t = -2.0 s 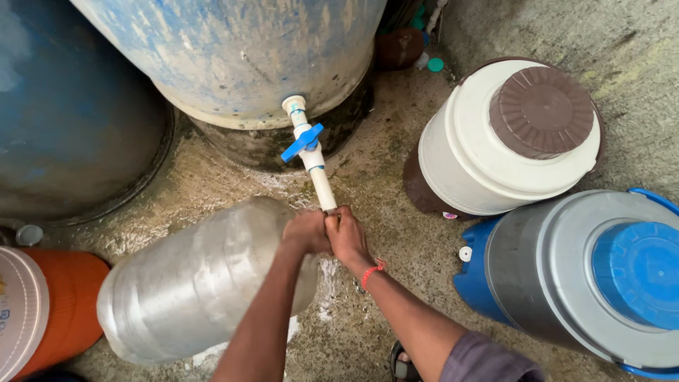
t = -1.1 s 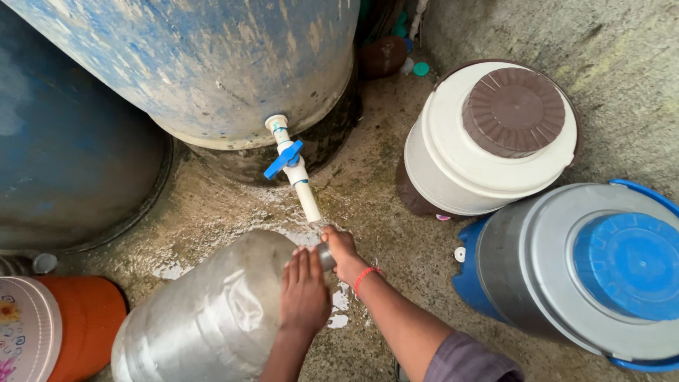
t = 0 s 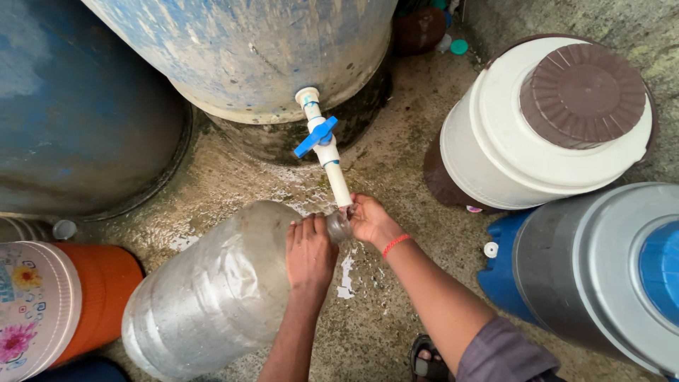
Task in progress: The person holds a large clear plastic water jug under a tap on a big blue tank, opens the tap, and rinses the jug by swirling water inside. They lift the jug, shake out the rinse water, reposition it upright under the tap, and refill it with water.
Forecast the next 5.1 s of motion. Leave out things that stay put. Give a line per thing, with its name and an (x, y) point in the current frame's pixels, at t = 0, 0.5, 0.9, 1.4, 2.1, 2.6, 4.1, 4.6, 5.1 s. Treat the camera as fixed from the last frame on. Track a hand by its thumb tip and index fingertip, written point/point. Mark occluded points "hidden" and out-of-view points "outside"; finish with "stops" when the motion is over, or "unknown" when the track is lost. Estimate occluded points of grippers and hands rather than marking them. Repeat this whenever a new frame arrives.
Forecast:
large clear plastic water jug: (223, 289) (213, 304) (221, 292) (222, 290) (226, 300) (229, 298) (239, 230) (312, 249) (319, 267)
left hand: (325, 242)/(318, 214) (325, 259)/(319, 232) (329, 234)/(316, 206) (330, 231)/(317, 203) (332, 239)/(322, 215) (345, 246)/(337, 228) (344, 243)/(338, 219) (318, 227)/(261, 219) (322, 290)/(289, 272)
right hand: (351, 192)/(342, 196) (316, 210)/(310, 230) (347, 202)/(333, 203) (352, 193)/(331, 196) (342, 201)/(336, 208) (331, 217)/(335, 222) (356, 208)/(358, 215) (422, 205)/(436, 203) (390, 242)/(398, 225)

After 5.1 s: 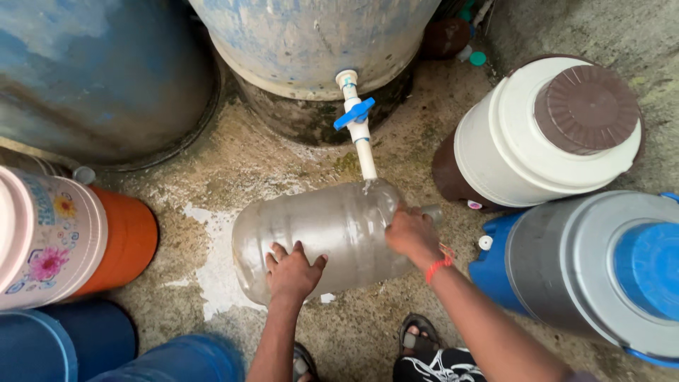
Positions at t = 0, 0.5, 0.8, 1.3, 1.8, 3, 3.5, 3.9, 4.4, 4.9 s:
large clear plastic water jug: (324, 240) (322, 229) (317, 206) (330, 269) (345, 271) (368, 272) (394, 260) (377, 277) (332, 253) (332, 239)
left hand: (325, 260)/(294, 242) (329, 243)/(307, 216) (339, 261)/(317, 224) (289, 241)/(251, 232) (293, 232)/(257, 226) (335, 248)/(293, 216) (341, 237)/(311, 218) (293, 226)/(286, 257) (275, 218)/(265, 243) (344, 250)/(295, 208)
right hand: (392, 224)/(400, 209) (364, 253)/(367, 222) (364, 252)/(371, 223) (375, 245)/(396, 232) (383, 229)/(414, 224) (373, 268)/(395, 232) (380, 255)/(409, 215) (370, 235)/(394, 216) (358, 225)/(382, 217) (352, 241)/(363, 261)

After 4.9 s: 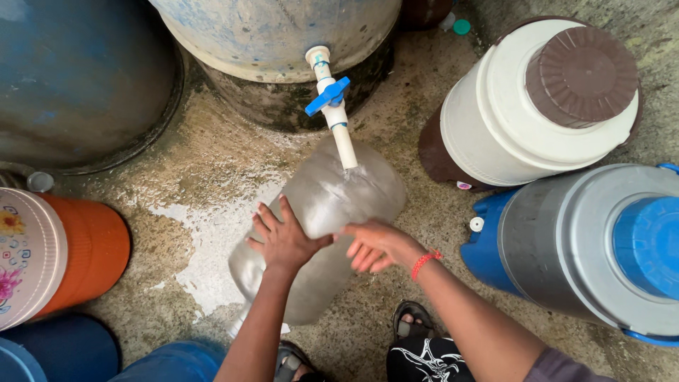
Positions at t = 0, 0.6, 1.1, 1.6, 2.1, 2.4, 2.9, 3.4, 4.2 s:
large clear plastic water jug: (318, 230) (269, 230) (270, 247) (278, 269) (270, 245) (265, 237) (267, 239) (253, 261) (241, 248)
left hand: (332, 241)/(277, 200) (248, 226)/(202, 201) (260, 219)/(222, 228) (190, 260)/(179, 302) (194, 235)/(161, 244) (257, 197)/(240, 192) (260, 194)/(241, 191) (270, 215)/(249, 208) (306, 231)/(269, 196)
right hand: (339, 231)/(353, 250) (357, 219)/(366, 188) (368, 226)/(368, 205) (343, 240)/(340, 216) (333, 235)/(324, 192) (337, 224)/(330, 189) (326, 189)/(329, 170) (330, 185)/(322, 180) (346, 200)/(341, 197)

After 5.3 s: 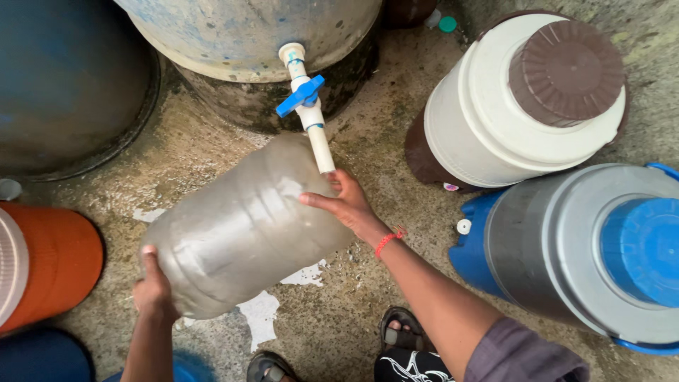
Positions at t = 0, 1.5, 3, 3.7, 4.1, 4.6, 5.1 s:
large clear plastic water jug: (249, 226) (250, 229) (256, 245) (210, 267) (218, 270) (248, 261) (254, 276)
left hand: (146, 249)/(143, 281) (148, 252)/(141, 275) (349, 220)/(345, 192) (291, 211)/(274, 185) (259, 212)/(219, 207) (228, 213)/(190, 219) (162, 306)/(155, 310)
right hand: (301, 202)/(322, 173) (319, 179)/(323, 188) (352, 169)/(340, 182) (319, 219)/(315, 215) (307, 209)/(312, 216) (325, 198)/(328, 192) (345, 204)/(341, 226)

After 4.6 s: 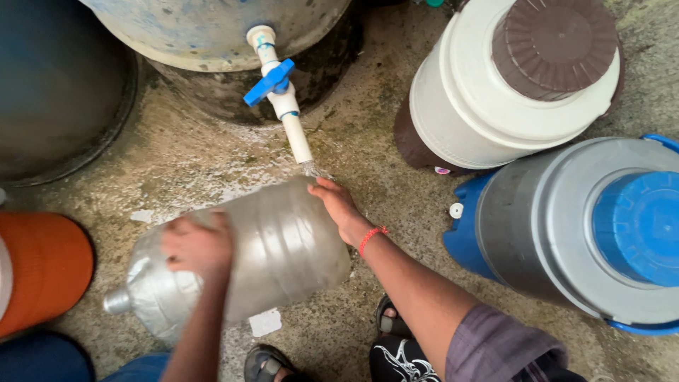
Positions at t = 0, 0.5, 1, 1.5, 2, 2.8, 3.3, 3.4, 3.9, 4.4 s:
large clear plastic water jug: (239, 256) (246, 271) (232, 219) (231, 252) (217, 225) (253, 230) (252, 233) (252, 234) (245, 209) (250, 255)
left hand: (214, 208)/(176, 216) (155, 305)/(150, 309) (117, 241)/(132, 266) (114, 273)/(123, 280) (82, 257)/(116, 269) (150, 227)/(158, 251) (157, 242)/(136, 259) (168, 238)/(149, 257) (220, 217)/(194, 200) (261, 216)/(235, 190)
right hand: (314, 188)/(318, 182) (335, 193)/(332, 215) (310, 184)/(319, 171) (331, 189)/(328, 209) (306, 178)/(306, 181) (315, 183)/(335, 172) (339, 172)/(340, 185) (330, 170)/(341, 180) (300, 195)/(314, 175) (293, 215)/(297, 188)

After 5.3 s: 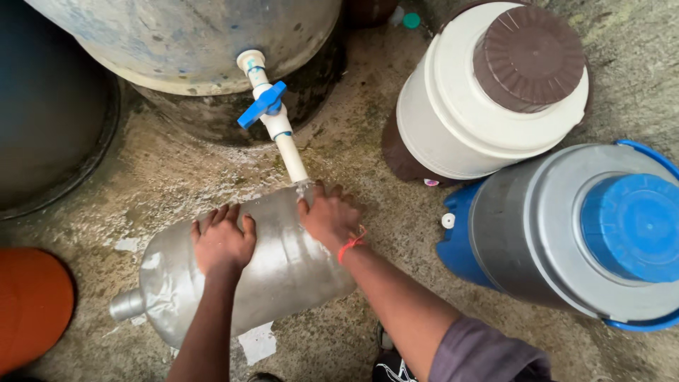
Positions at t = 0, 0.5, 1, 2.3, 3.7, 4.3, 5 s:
large clear plastic water jug: (246, 265) (255, 270) (245, 283) (264, 291) (318, 317) (332, 299) (326, 302)
left hand: (246, 217)/(233, 204) (274, 216)/(246, 204) (302, 233)/(295, 222) (191, 261)/(175, 282) (255, 256)/(232, 262) (313, 278)/(271, 280) (283, 224)/(282, 225)
right hand: (301, 206)/(319, 193) (308, 209)/(314, 189) (330, 291)/(335, 289) (277, 261)/(306, 242) (326, 229)/(350, 219) (294, 205)/(310, 197) (302, 208)/(306, 203)

